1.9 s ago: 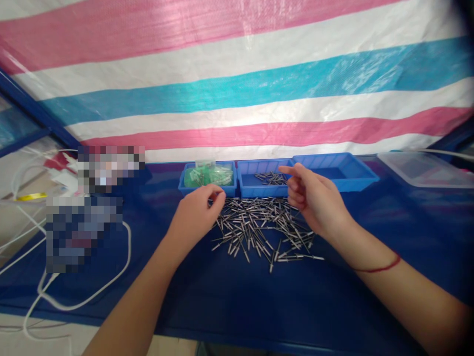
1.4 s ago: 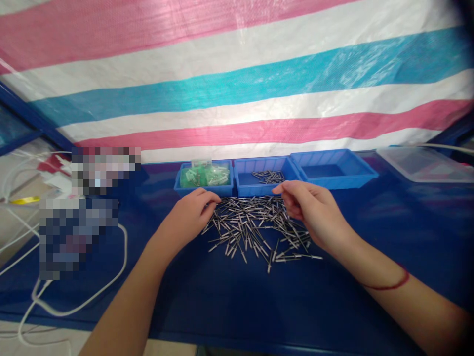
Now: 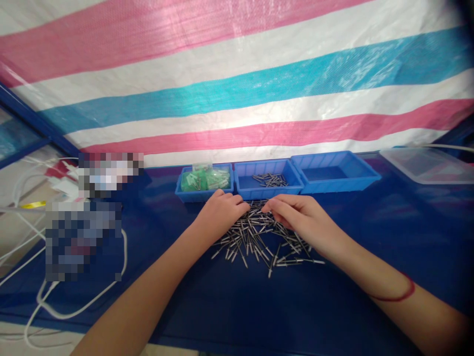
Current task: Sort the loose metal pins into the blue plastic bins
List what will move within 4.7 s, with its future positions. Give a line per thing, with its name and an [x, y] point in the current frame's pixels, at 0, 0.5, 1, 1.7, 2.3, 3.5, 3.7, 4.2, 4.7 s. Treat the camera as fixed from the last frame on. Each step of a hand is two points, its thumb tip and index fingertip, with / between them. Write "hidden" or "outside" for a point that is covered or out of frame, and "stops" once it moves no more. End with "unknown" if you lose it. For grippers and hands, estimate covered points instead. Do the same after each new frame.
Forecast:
metal pin: hidden [253, 208] [261, 203] [258, 207] [268, 175] hidden hidden hidden hidden
left hand: [243, 213]/[245, 213] [251, 203]/[253, 199] [258, 208]/[261, 205] [263, 211]/[263, 209] [244, 197]/[245, 198] [243, 213]/[238, 217] [240, 212]/[235, 216] [252, 214]/[254, 216] [262, 215]/[261, 221]
right hand: [269, 204]/[262, 215] [257, 217]/[253, 211] [262, 206]/[259, 209] [264, 210]/[258, 208] [271, 182]/[265, 184] [266, 205]/[259, 206] [266, 207]/[259, 211] [260, 209]/[258, 214] [262, 211]/[258, 209]

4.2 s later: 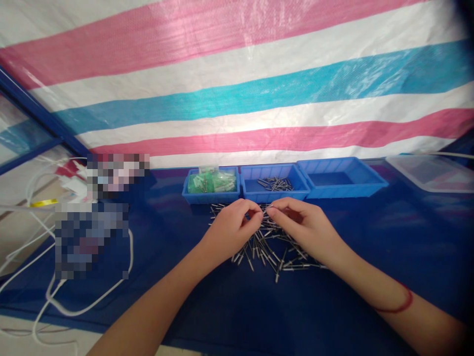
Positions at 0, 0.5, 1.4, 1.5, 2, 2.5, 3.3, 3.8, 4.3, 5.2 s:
metal pin: [264, 211] [266, 211] [273, 185] [282, 171] hidden hidden hidden hidden hidden hidden
left hand: [261, 216]/[262, 219] [271, 218]/[270, 224] [261, 208]/[259, 204] [258, 210]/[258, 207] [249, 215]/[248, 218] [252, 214]/[250, 217] [267, 214]/[269, 215] [269, 216]/[267, 215] [258, 208]/[259, 202] [269, 217]/[263, 215]
right hand: [269, 212]/[266, 217] [271, 214]/[267, 212] [281, 191]/[276, 195] [287, 179]/[282, 184] [285, 196]/[278, 201] [279, 204]/[273, 211] [272, 210]/[269, 212] [274, 212]/[266, 211] unknown

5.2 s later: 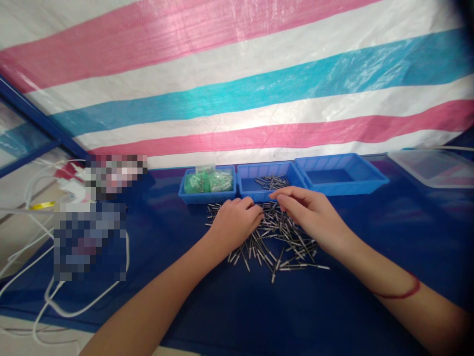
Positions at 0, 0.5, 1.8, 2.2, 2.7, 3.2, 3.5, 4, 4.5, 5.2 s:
left hand: [264, 217]/[260, 215] [262, 213]/[258, 216] [253, 217]/[256, 219] [259, 213]/[259, 208] [258, 209]/[260, 210] [248, 212]/[251, 214] [251, 220]/[253, 223] [258, 217]/[256, 211] [262, 212]/[262, 211] [260, 211]/[259, 208]
right hand: [278, 197]/[269, 198] [275, 201]/[267, 205] [267, 219]/[263, 224] [272, 216]/[269, 218] [266, 211]/[261, 211] [271, 208]/[269, 208] [268, 220]/[266, 221] [268, 210]/[265, 212] [263, 210]/[258, 215] [263, 209]/[262, 212]

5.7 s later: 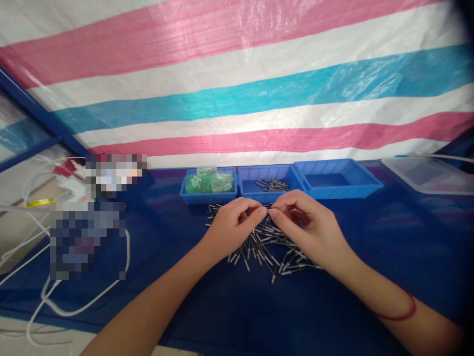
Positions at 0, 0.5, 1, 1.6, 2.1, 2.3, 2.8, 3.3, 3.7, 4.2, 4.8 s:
metal pin: hidden hidden hidden hidden hidden hidden hidden [278, 212] [272, 212] [272, 213] [272, 179]
left hand: [265, 211]/[266, 212] [263, 218]/[266, 216] [249, 214]/[253, 210] [275, 243]/[295, 236] [275, 237]/[274, 236] [272, 236]/[271, 237] [273, 234]/[267, 234] [271, 221]/[275, 218] [274, 218]/[273, 220] [274, 218]/[274, 218] [263, 212]/[263, 203]
right hand: [274, 210]/[276, 213] [284, 188]/[284, 181] [303, 207]/[301, 214] [306, 224]/[293, 222] [293, 231]/[291, 240] [287, 231]/[284, 236] [278, 232]/[279, 238] [282, 216]/[274, 215] [275, 214]/[275, 212] [282, 216]/[274, 215] [282, 187]/[276, 188]

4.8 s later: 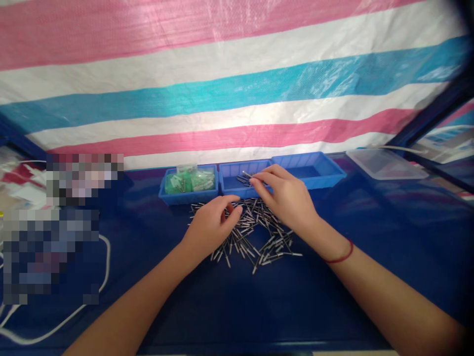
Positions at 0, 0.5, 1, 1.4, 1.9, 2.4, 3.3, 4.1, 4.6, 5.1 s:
left hand: [240, 210]/[240, 200] [237, 215]/[240, 216] [238, 219]/[238, 220] [236, 223]/[244, 214] [246, 220]/[244, 215] [243, 217]/[245, 210] [242, 219]/[247, 214] [200, 194]/[207, 185] [174, 220]/[179, 217] [194, 246]/[201, 233]
right hand: [257, 184]/[252, 185] [261, 225]/[252, 230] [251, 232]/[252, 237] [250, 220]/[242, 221] [246, 204]/[246, 209] [240, 216]/[241, 237] [253, 222]/[249, 217] [250, 192]/[244, 190] [272, 214]/[262, 220] [288, 231]/[271, 212]

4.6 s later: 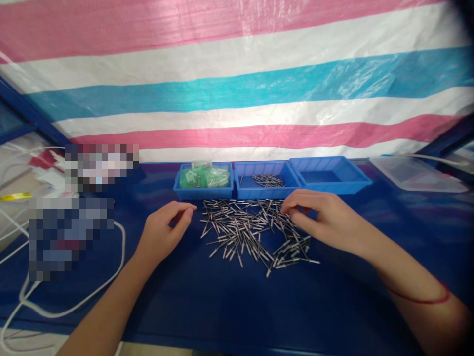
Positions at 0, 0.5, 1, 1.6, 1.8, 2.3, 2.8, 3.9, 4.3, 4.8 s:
pile of metal pins: [253, 231] [253, 231] [262, 225] [263, 225] [262, 227] [257, 237] stops
metal pin: hidden hidden hidden hidden hidden hidden [244, 201] [258, 216] [259, 199] hidden
left hand: [191, 211]/[195, 210] [210, 240]/[217, 227] [228, 266]/[237, 227] [241, 247]/[243, 233] [241, 238]/[241, 235] [251, 206]/[255, 208] [241, 203]/[245, 201] [260, 222]/[257, 219] [251, 214]/[249, 206] [206, 215]/[200, 217]
right hand: [294, 215]/[283, 220] [309, 234]/[291, 213] [310, 251]/[290, 213] [291, 228]/[282, 218] [283, 225]/[278, 217] [251, 220]/[249, 218] [258, 219]/[252, 211] [264, 214]/[265, 217] [279, 201]/[278, 209] [319, 170]/[318, 167]

